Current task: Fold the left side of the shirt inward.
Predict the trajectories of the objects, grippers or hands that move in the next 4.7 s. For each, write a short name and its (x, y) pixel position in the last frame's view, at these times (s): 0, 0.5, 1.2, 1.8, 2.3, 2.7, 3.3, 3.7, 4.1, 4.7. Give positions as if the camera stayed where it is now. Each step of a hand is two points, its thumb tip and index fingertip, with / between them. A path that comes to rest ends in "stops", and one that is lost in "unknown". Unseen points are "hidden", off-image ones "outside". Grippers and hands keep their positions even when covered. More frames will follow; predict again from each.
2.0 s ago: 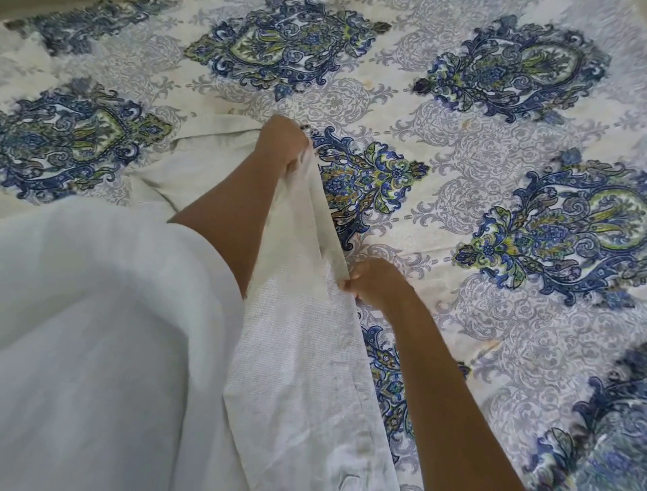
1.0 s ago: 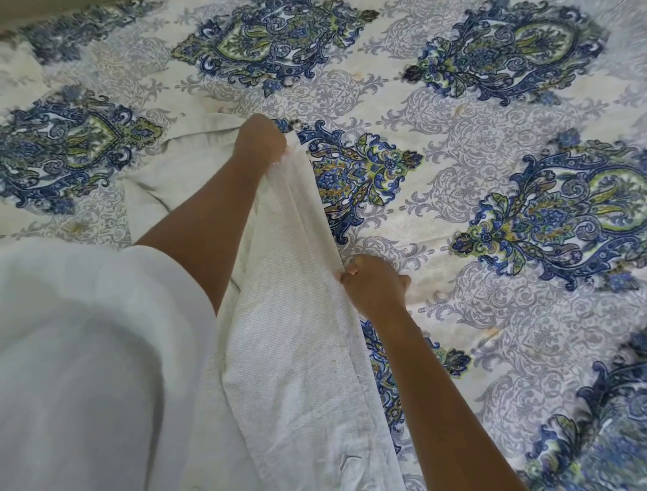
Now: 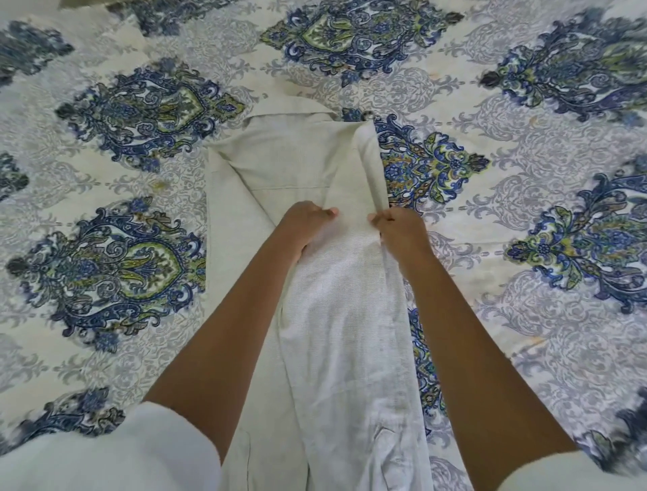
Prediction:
off-white button-up shirt: (308, 304) (317, 297) (315, 307) (308, 327) (306, 345) (312, 340) (310, 323) stops
left hand: (337, 208)/(330, 221) (359, 160)/(349, 161) (323, 255)/(309, 247) outside/(333, 484) (307, 474)/(297, 462) (291, 332)/(278, 295) (282, 300)/(282, 307) (274, 298)/(281, 300) (297, 283)/(293, 298) (296, 284)/(283, 298)
right hand: (365, 213)/(365, 223) (367, 218)/(373, 241) (390, 337)/(395, 347) outside outside (360, 359)/(374, 326) (354, 258)/(341, 248) (354, 255)/(343, 248) (354, 250)/(345, 248) (344, 173)/(354, 186)

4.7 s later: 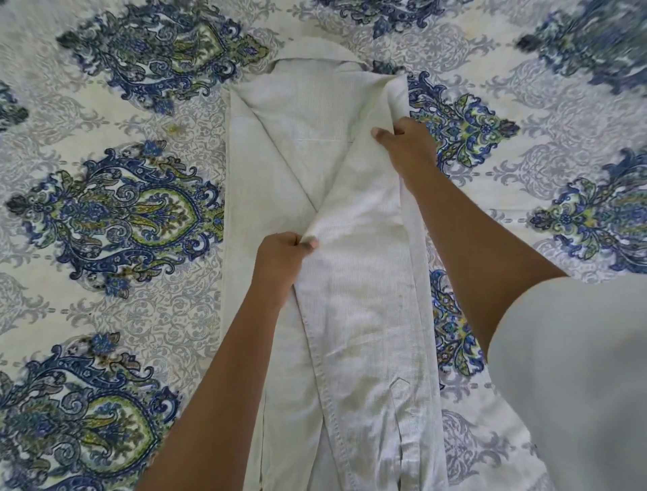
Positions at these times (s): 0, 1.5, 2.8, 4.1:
off-white button-up shirt: (326, 278) (329, 244) (324, 282) (332, 336)
left hand: (318, 237)/(306, 250) (381, 96)/(367, 59) (356, 276)/(357, 237) (255, 475)/(269, 426)
right hand: (373, 128)/(381, 142) (368, 223)/(395, 203) (341, 315)/(379, 287) (472, 475)/(455, 422)

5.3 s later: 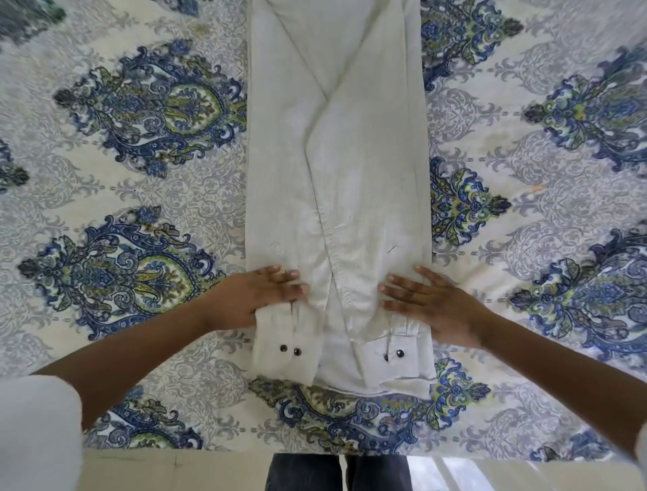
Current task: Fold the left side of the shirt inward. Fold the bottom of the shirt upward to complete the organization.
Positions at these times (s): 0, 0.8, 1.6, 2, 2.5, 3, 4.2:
off-white button-up shirt: (339, 177) (338, 128) (336, 120) stops
left hand: (281, 310)/(308, 290) (271, 166)/(274, 163) (252, 119)/(259, 131) (254, 225)/(254, 226) (265, 189)/(242, 187) (326, 157)/(323, 137) (321, 128)/(324, 118)
right hand: (430, 308)/(383, 297) (412, 155)/(409, 149) (409, 109)/(406, 134) (404, 199)/(405, 203) (418, 190)/(430, 188) (380, 137)/(380, 128) (340, 128)/(330, 128)

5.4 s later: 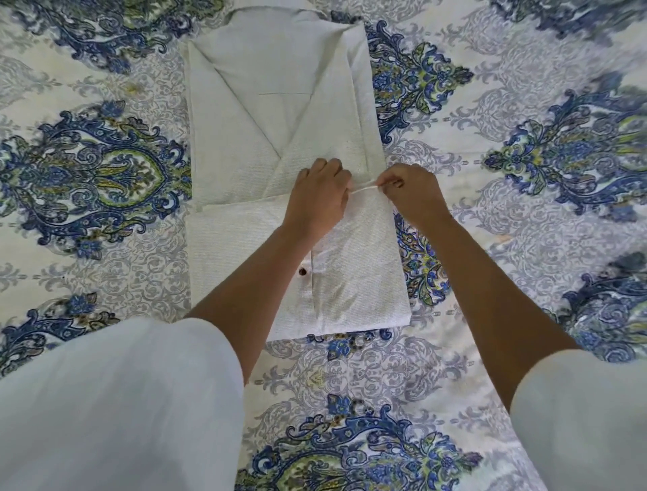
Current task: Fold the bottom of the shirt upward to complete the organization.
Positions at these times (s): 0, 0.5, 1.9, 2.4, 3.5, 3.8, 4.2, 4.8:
off-white button-up shirt: (288, 182) (292, 181) (286, 80) (284, 85) (295, 168) (296, 171) (289, 164) (288, 168)
left hand: (340, 189)/(339, 187) (202, 245)/(223, 216) (208, 124)/(217, 120) (191, 124)/(192, 135) (281, 158)/(265, 119) (197, 107)/(173, 101) (244, 112)/(208, 85) (239, 205)/(205, 169)
right hand: (384, 185)/(377, 184) (417, 228)/(392, 195) (359, 95)/(358, 94) (384, 116)/(382, 121) (315, 148)/(317, 116) (349, 85)/(372, 69) (333, 90)/(351, 60) (343, 191)/(362, 161)

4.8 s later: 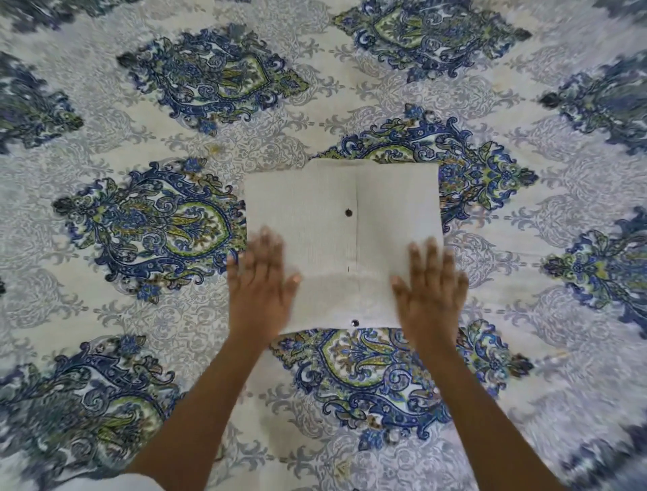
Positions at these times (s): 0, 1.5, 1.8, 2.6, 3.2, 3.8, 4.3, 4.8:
off-white button-up shirt: (346, 245) (365, 340) (359, 349) (314, 402) (301, 390) (305, 385) (325, 451) outside
left hand: (293, 273)/(268, 234) (242, 375)/(277, 364) (299, 395)/(287, 369) (212, 375)/(196, 358) (188, 332)/(180, 336) (198, 370)/(198, 375) (219, 444)/(216, 413) outside
right hand: (396, 276)/(417, 246) (313, 488)/(311, 429) (395, 296)/(394, 276) (407, 355)/(419, 343) (386, 291)/(382, 287) (395, 308)/(397, 325) (420, 435)/(426, 404) unknown

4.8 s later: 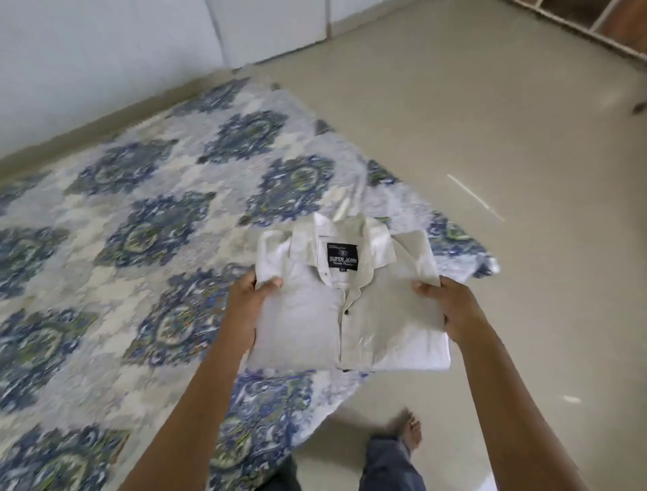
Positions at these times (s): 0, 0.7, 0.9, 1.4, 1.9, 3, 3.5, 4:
off-white button-up shirt: (347, 299) outside outside outside (520, 24) (298, 23) (250, 64) (252, 92)
left hand: (280, 282)/(281, 273) (610, 173)/(613, 167) (639, 134)/(644, 128) (610, 49)/(612, 46) (479, 12)/(479, 8) (295, 41)/(290, 36) (254, 83)/(251, 83) (285, 99)/(286, 107)
right hand: (409, 290)/(409, 285) outside outside outside (545, 2)/outside (280, 3)/(279, 1) (230, 49)/(231, 39) (248, 68)/(244, 67)

